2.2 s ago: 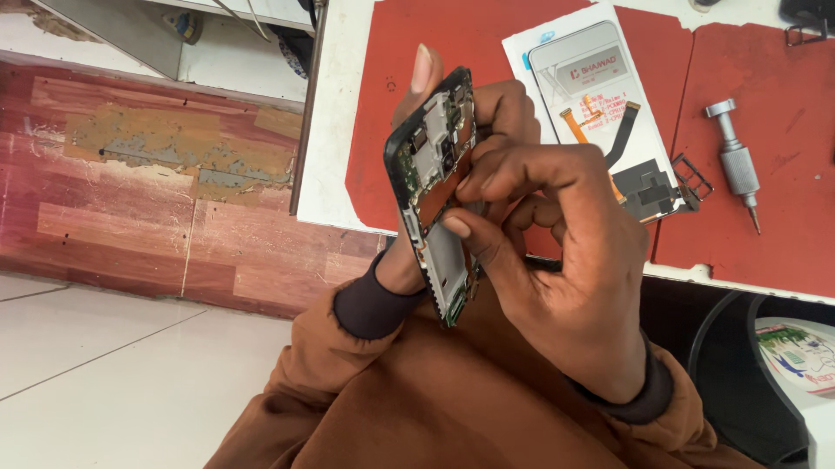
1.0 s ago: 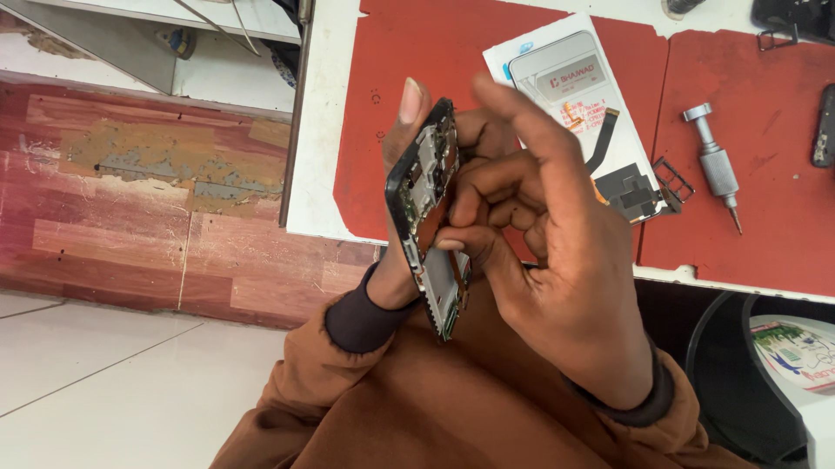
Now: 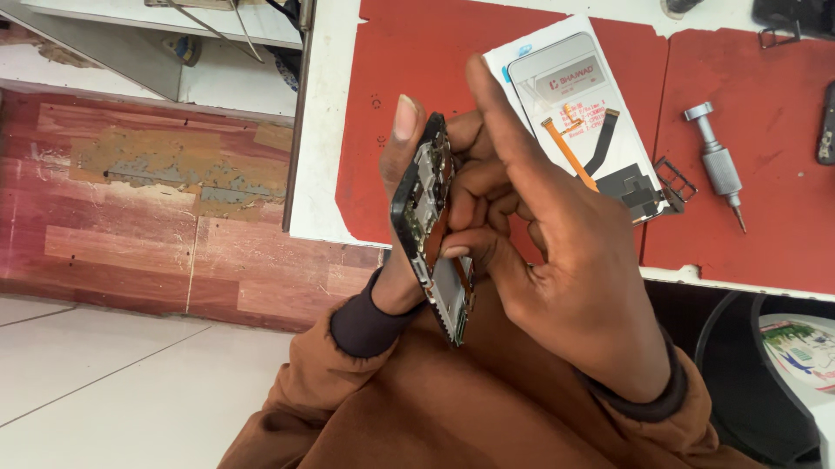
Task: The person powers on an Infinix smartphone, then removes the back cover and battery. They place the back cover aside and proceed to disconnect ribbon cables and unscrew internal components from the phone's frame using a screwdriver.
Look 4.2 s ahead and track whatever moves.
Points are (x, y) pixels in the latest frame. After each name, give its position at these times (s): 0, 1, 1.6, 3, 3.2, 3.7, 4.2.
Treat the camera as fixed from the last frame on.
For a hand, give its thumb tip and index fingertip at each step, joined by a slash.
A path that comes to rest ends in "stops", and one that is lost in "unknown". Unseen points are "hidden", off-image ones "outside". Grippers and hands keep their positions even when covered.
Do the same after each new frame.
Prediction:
opened phone frame with circuit boards: (434, 229) (396, 210) (395, 206) (372, 205) (373, 206) (387, 211) (448, 190)
left hand: (386, 97)/(505, 156) (412, 131)/(433, 182) (423, 152)/(431, 189) (327, 78)/(382, 156) (346, 84)/(389, 158) (396, 88)/(455, 77) (384, 152)/(435, 139)
right hand: (465, 231)/(480, 71) (485, 302)/(479, 263) (501, 244)/(499, 230) (572, 224)/(613, 176) (596, 232)/(617, 211) (497, 305)/(476, 284) (549, 298)/(527, 275)

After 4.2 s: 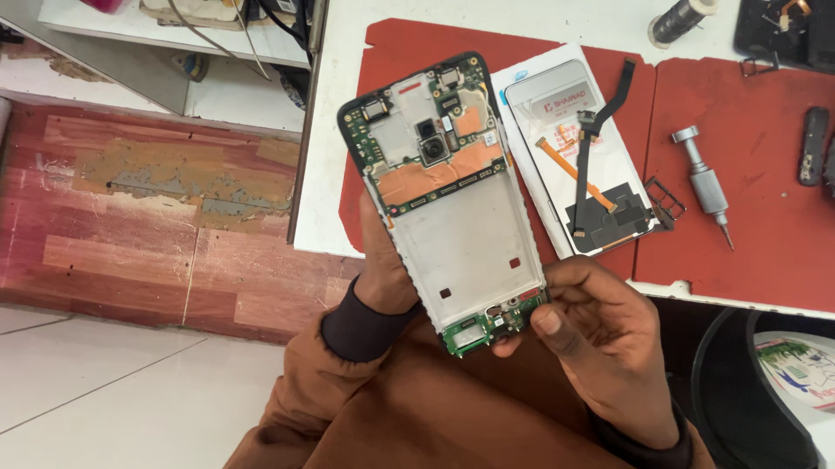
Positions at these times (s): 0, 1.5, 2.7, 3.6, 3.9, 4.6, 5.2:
opened phone frame with circuit boards: (446, 208) (436, 119) (438, 124) (409, 126) (419, 135) (429, 127) (444, 170)
phone display panel on white sheet: (577, 156) (577, 156) (577, 159) (559, 161) (552, 158) (530, 80) (521, 67)
black ribbon cable: (616, 100) (607, 111) (522, 76) stops
silver screwdriver: (705, 186) (705, 186) (705, 186) (705, 186) (705, 186) (705, 186) (683, 181)
left hand: (386, 172)/(434, 160) (414, 125)/(474, 101) (398, 121)/(465, 94) (373, 134)/(435, 92) (396, 149)/(479, 125) (450, 152)/(443, 121) (449, 183)/(460, 167)
right hand: (543, 312)/(522, 290) (635, 114)/(619, 84) (557, 217)/(625, 132) (539, 222)/(623, 97) (543, 235)/(606, 75) (544, 144)/outside (669, 207)/(705, 157)

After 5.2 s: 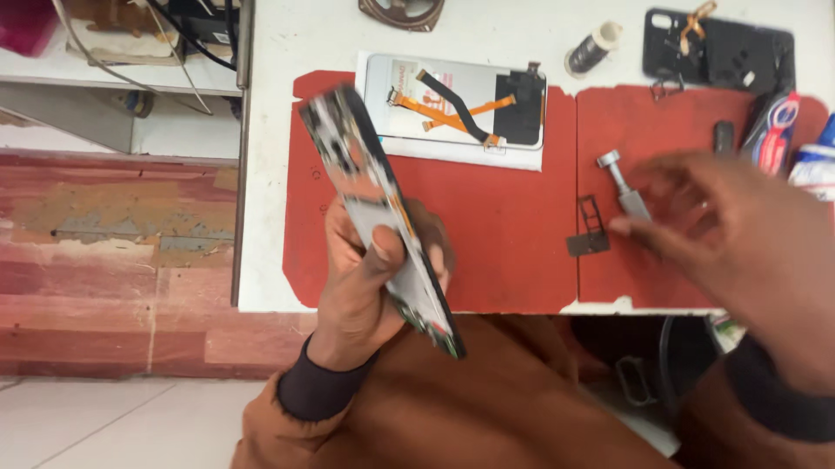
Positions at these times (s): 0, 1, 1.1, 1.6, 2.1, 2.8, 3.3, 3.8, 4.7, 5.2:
opened phone frame with circuit boards: (381, 219) (402, 238) (406, 243) (409, 243) (406, 237) (412, 240) (428, 254) (417, 254) (398, 247) (602, 187)
silver screwdriver: (630, 199) (666, 215) (650, 217) (596, 287) (561, 317) (515, 326) (521, 323) (576, 316) (537, 310) (745, 252)
small thin orange button flex cable: hidden hidden hidden (459, 225) (451, 222) (458, 222) (474, 234) (464, 247) (446, 227) hidden
left hand: (382, 239)/(401, 209) (413, 226)/(422, 204) (394, 209)/(419, 207) (390, 196)/(417, 228) (388, 195)/(424, 211) (410, 209)/(434, 211) (435, 226)/(448, 234) (414, 209)/(434, 227) (414, 230)/(332, 149) (397, 112)/(396, 97)
right hand: (623, 219)/(655, 165) (677, 218)/(674, 201) (652, 244)/(650, 225) (576, 288)/(606, 255) (539, 309)/(566, 286) (495, 340)/(498, 325) (490, 340)/(495, 338) (560, 321)/(575, 325) (478, 334)/(494, 270) (683, 245)/(678, 230)

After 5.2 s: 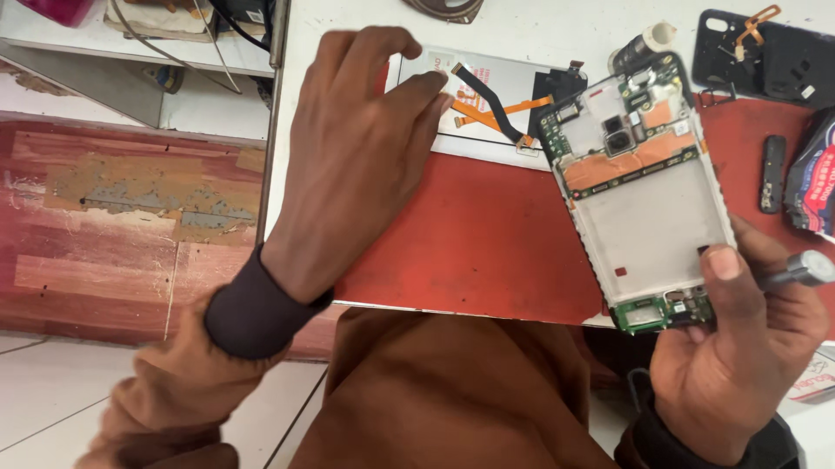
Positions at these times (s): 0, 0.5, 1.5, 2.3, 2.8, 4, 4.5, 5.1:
opened phone frame with circuit boards: (637, 195) (609, 223) (593, 219) (592, 227) (586, 203) (559, 225) (548, 228) (545, 231)
black ribbon cable: (493, 104) (494, 102) (444, 66) (462, 85) stops
silver screwdriver: (789, 275) (751, 289) (738, 280) (737, 268) (696, 323) (640, 351) (625, 345) (622, 348)
small thin orange button flex cable: hidden hidden hidden hidden (619, 205) (568, 217) (554, 219) (549, 223)
left hand: (432, 106)/(432, 90) (444, 85)/(439, 86) (395, 27)/(392, 19) (463, 37)/(455, 30) (587, 233)/(573, 226) (536, 243)/(525, 246) (522, 244)/(515, 246) (516, 240)/(500, 248)
right hand: (720, 262)/(715, 246) (695, 274)/(688, 245) (687, 267)/(677, 247) (692, 265)/(675, 240) (633, 286)/(643, 258) (574, 294)/(601, 268) (563, 288)/(590, 263) (558, 293)/(584, 267)

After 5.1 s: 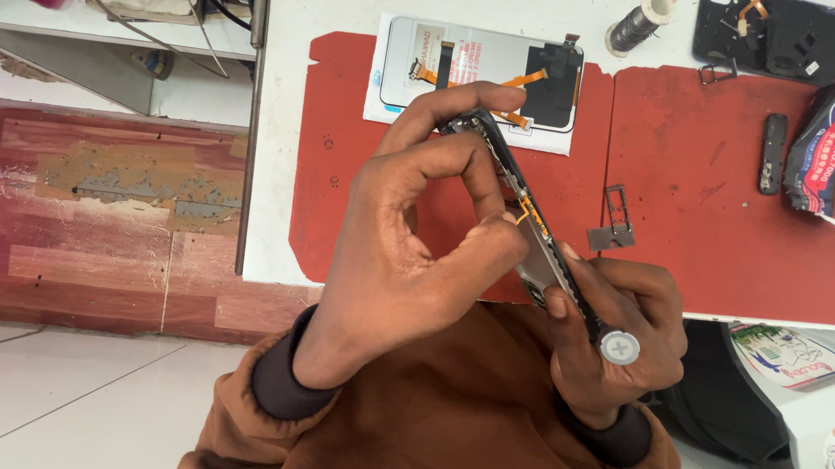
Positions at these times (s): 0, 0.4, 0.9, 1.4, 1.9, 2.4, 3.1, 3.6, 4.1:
opened phone frame with circuit boards: (532, 221) (530, 224) (530, 223) (591, 185) (553, 204) (545, 210) (562, 206) (568, 211) (460, 229)
silver screwdriver: (613, 343) (611, 346) (613, 347) (727, 267) (694, 282) (689, 291) (698, 296) (703, 288) (631, 244)
small thin orange button flex cable: (531, 215) (527, 217) (528, 216) (464, 209) (451, 214) (451, 214) (451, 214) (451, 214) hidden
left hand: (497, 233)/(480, 242) (493, 237)/(482, 244) (490, 238)/(476, 241) (459, 221)/(445, 213) (523, 198)/(498, 125) (529, 199)/(494, 116) (529, 216)/(485, 157) (537, 236)/(477, 136) (349, 177)/(449, 138)
right hand: (548, 285)/(576, 258) (546, 288)/(576, 258) (553, 283)/(579, 257) (684, 249)/(663, 221) (650, 267)/(635, 243) (639, 277)/(623, 249) (664, 281)/(632, 244) (671, 280)/(621, 248) (636, 271)/(614, 231)

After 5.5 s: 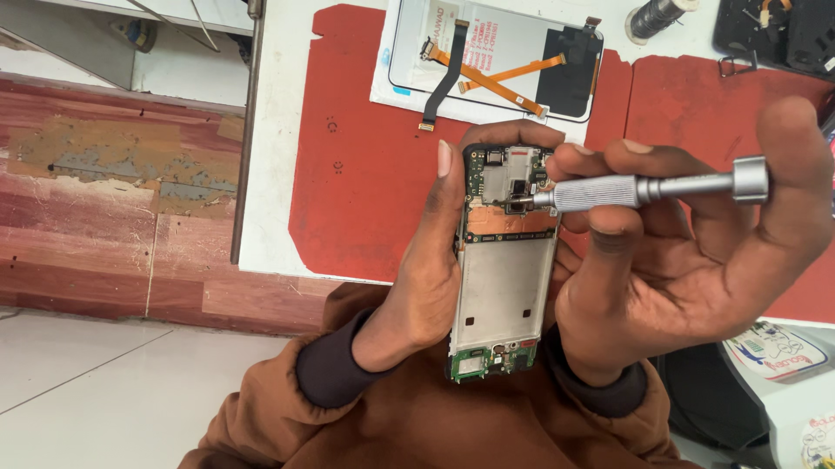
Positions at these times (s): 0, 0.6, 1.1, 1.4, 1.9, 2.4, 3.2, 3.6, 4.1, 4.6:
opened phone frame with circuit boards: (504, 261) (501, 263) (501, 260) (509, 262) (508, 263) (509, 264) (506, 261) (510, 264) (522, 250) (521, 239)
silver screwdriver: (626, 191) (588, 220) (610, 220) (617, 237) (610, 239) (621, 215) (791, 171) (818, 192) (629, 307) (622, 297)
left hand: (438, 154)/(531, 160) (443, 149)/(541, 158) (445, 152)/(545, 142) (450, 158)/(549, 148) (446, 157)/(547, 150) (447, 156)/(547, 163) (439, 153)/(550, 160) (458, 150)/(557, 163) (478, 156)/(493, 79) (498, 226)/(482, 171)
right hand: (613, 193)/(766, 155) (586, 228)/(650, 200) (645, 211)/(711, 197) (651, 229)/(743, 216) (638, 224)/(738, 216) (612, 239)/(773, 176) (814, 190)/(763, 183) (786, 216)/(765, 196) (562, 295)/(562, 288) (567, 280)/(567, 280)

